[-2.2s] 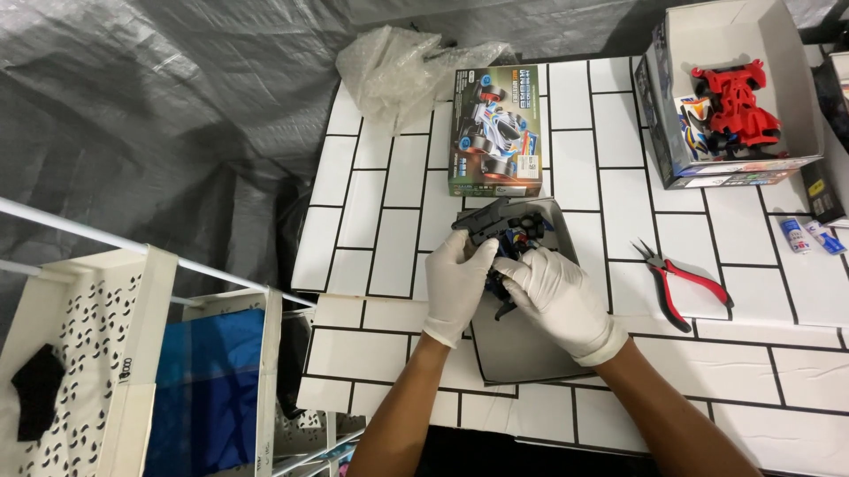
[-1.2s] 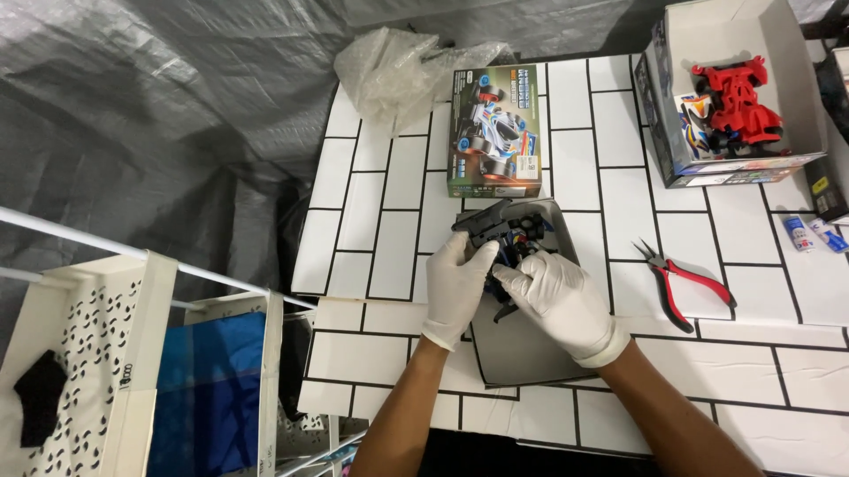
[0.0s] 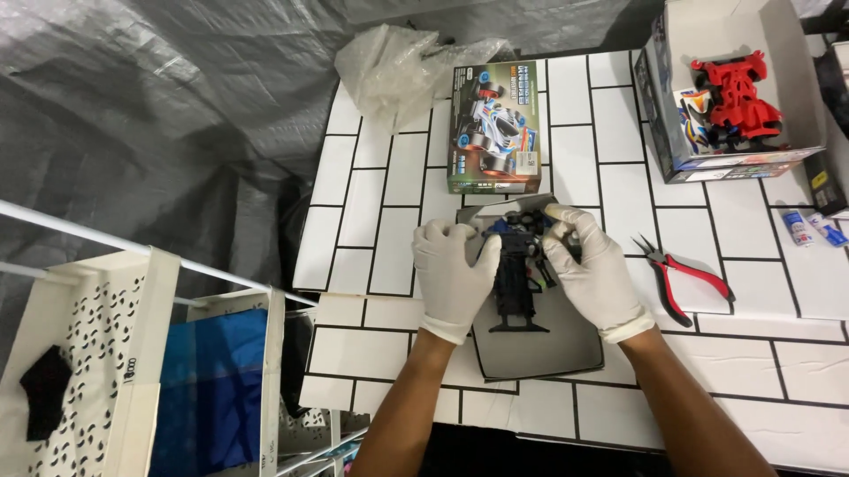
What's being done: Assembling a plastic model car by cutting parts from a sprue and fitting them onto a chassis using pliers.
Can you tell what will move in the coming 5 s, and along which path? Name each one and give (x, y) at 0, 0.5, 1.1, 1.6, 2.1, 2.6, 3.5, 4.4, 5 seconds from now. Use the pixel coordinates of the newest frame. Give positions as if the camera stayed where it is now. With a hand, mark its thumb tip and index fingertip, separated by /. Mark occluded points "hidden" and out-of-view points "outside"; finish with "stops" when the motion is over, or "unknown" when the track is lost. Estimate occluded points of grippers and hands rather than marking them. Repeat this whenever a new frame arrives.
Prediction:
red-handled pliers: (671, 273) (671, 273) (671, 273) (659, 273) (571, 275) (549, 271) (533, 281) (520, 321) (632, 279)
left hand: (495, 242)/(474, 243) (523, 265)/(528, 253) (527, 266)/(513, 263) (495, 256)/(500, 246) (493, 254)/(498, 245) (494, 256)/(501, 248) (495, 261)/(503, 259) (519, 272)/(520, 279) (537, 246)/(531, 251)
right hand: (552, 241)/(551, 212) (524, 267)/(546, 192) (522, 256)/(521, 205) (648, 313)/(692, 255) (571, 288)/(572, 263) (550, 281)/(550, 256) (530, 289)/(530, 262) (506, 339)/(523, 289) (622, 300)/(636, 264)

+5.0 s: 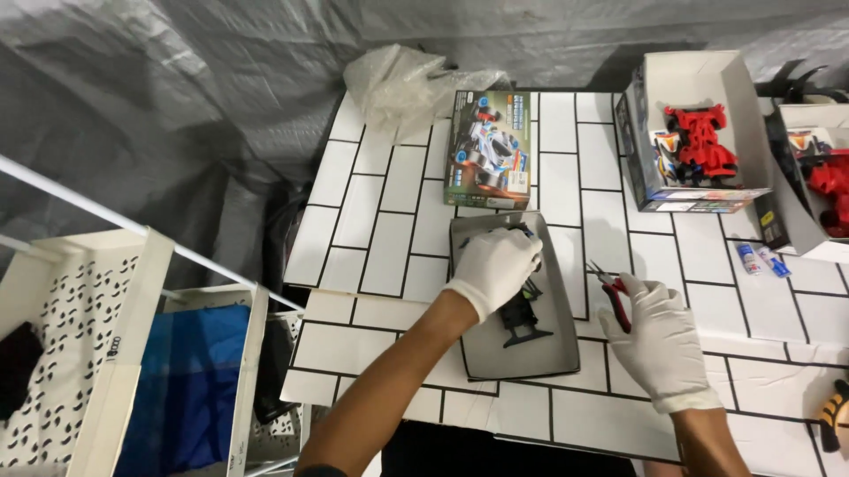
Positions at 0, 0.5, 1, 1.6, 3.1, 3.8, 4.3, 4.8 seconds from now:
black model car chassis: (515, 309) (515, 309) (512, 298) (508, 289) (512, 308) (509, 309) (508, 311) (505, 305)
red-handled pliers: (613, 290) (614, 306) (624, 304) stops
left hand: (528, 256)/(523, 260) (499, 236)/(503, 232) (500, 280)/(487, 255) (511, 273)/(509, 252) (522, 273)/(515, 250) (516, 273)/(508, 252) (516, 279)/(514, 257) (510, 274)/(507, 255)
right hand: (602, 311)/(616, 279) (597, 319)/(611, 306) (537, 295)/(539, 278) (514, 270)/(519, 236) (516, 284)/(517, 275) (518, 284)/(515, 262) (514, 291)/(513, 272) (510, 285)/(506, 257)

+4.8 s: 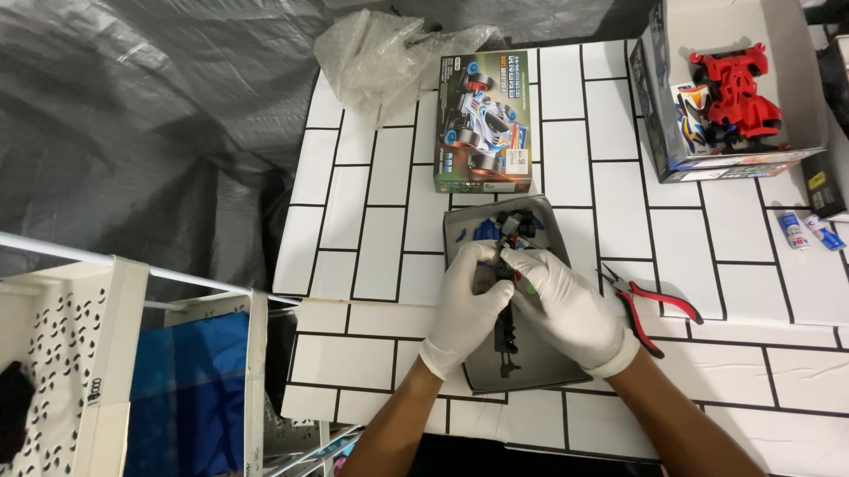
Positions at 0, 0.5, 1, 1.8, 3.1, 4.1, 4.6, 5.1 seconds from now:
black model car chassis: (504, 310) (513, 314) (506, 318) (502, 318) (500, 288) (500, 312) stops
right hand: (509, 286)/(503, 257) (515, 282)/(514, 271) (512, 287)/(514, 280) (502, 281)/(498, 270) (543, 264)/(539, 249) (529, 271)/(533, 280) (534, 270)/(539, 285) (522, 271)/(533, 279)

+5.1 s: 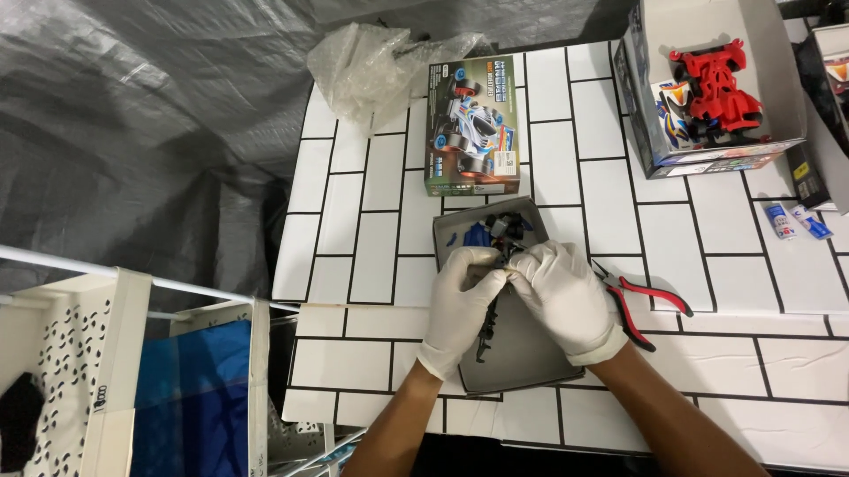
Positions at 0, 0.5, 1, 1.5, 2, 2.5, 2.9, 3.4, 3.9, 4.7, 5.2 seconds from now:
black model car chassis: (492, 305) (483, 294) (493, 283) (468, 289) (520, 338) stops
gray box tray with black and blue parts: (505, 297) (505, 297) (505, 297) (505, 297) (505, 297) (510, 300) (514, 300) (512, 301) (517, 303) (510, 291) (392, 326)
box lid with blue car picture: hidden hidden hidden hidden hidden hidden hidden hidden hidden (555, 282) (526, 278)
left hand: (501, 270)/(495, 257) (492, 264)/(488, 252) (482, 264)/(482, 244) (457, 273)/(452, 225) (502, 293)/(490, 265) (488, 260)/(469, 257) (476, 249)/(459, 238) (503, 255)/(475, 216) (471, 223)/(473, 226) (447, 189)/(451, 179) (342, 228)/(352, 223)
right hand: (511, 269)/(523, 276) (530, 265)/(532, 265) (520, 265)/(522, 240) (543, 256)/(527, 256) (552, 248)/(541, 244) (541, 258)/(537, 242) (538, 254)/(537, 233) (537, 258)/(540, 238) (533, 255)/(534, 230) (547, 237)/(538, 236) (573, 252)/(558, 220)

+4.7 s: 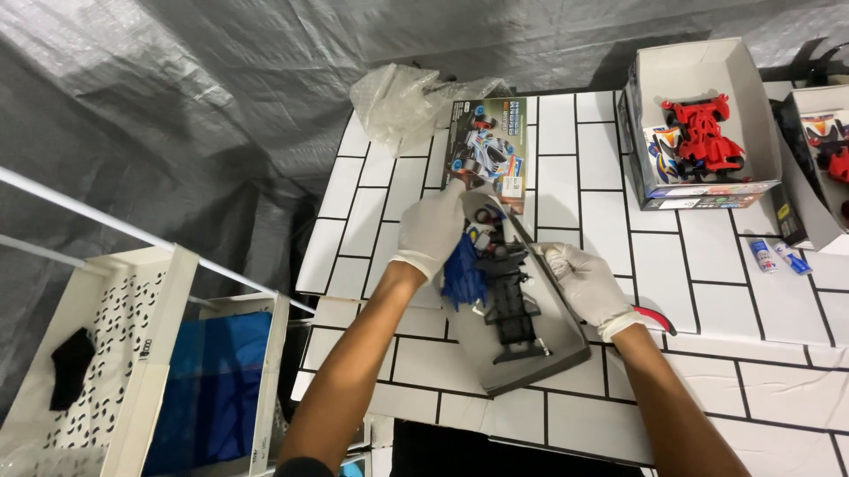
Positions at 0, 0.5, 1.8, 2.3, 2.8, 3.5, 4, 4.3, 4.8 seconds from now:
gray box tray with black and blue parts: (507, 294) (400, 316) (486, 402) (487, 415) (498, 407) hidden hidden hidden hidden
box lid with blue car picture: (550, 294) (523, 285) (467, 313) (464, 329) (463, 329) (466, 325) (461, 326) (454, 319) (481, 338)
left hand: (458, 201)/(463, 194) (365, 227)/(374, 225) (397, 270)/(411, 277) (429, 376)/(399, 304) (432, 401)/(423, 336) (466, 390)/(452, 337) (449, 382)/(412, 329) (425, 379)/(398, 327) (388, 326)/(392, 288)
right hand: (545, 252)/(538, 252) (566, 264)/(552, 234) (529, 367)/(517, 331) (515, 426)/(538, 334) (505, 390)/(522, 341) (529, 397)/(522, 354) (518, 395)/(521, 356) (520, 396)/(520, 356) (587, 312)/(580, 282)

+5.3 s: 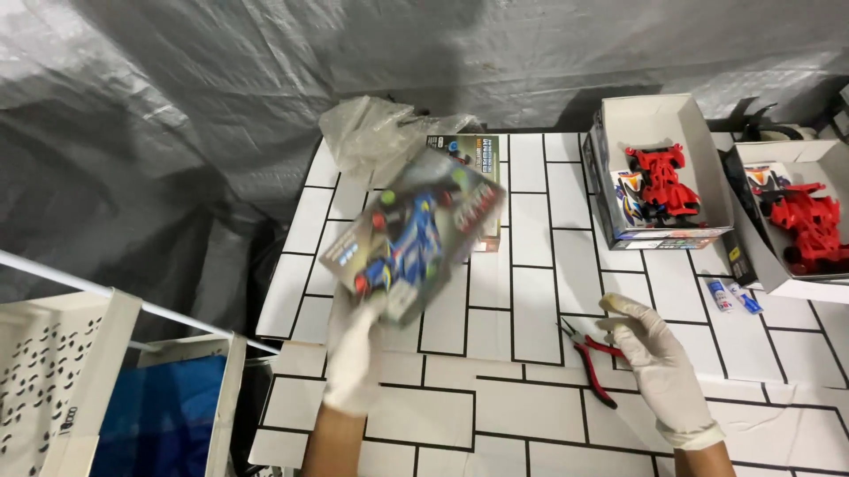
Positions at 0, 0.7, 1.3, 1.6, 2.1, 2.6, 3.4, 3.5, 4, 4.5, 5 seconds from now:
box lid with blue car picture: (413, 235) (456, 187) (458, 171) stops
open box for red car kit: (657, 174) (657, 174) (657, 174) (655, 173) (664, 159) (562, 266) (476, 361) stops
red model car: (662, 183) (662, 183) (662, 183) (662, 183) (662, 183) (662, 183) (662, 183) (662, 183) (493, 375) (493, 355) (500, 323)
left hand: (387, 297)/(367, 261) (446, 233)/(456, 235) (450, 217)/(458, 234) (441, 251)/(412, 248) (445, 294)/(437, 275) (438, 301)/(445, 266) (440, 298)/(404, 262) (449, 297)/(416, 260) (443, 290)/(424, 269) (505, 307)/(512, 284) (483, 301)/(496, 283)
right hand: (620, 328)/(611, 301) (584, 344)/(573, 324) (596, 303)/(598, 285) (631, 251)/(637, 227) (638, 222)/(645, 212) (540, 379)/(543, 374) (516, 368)/(512, 368) (534, 327)/(548, 315) (511, 329)/(509, 317) (508, 311)/(507, 301) (520, 287)/(518, 284)

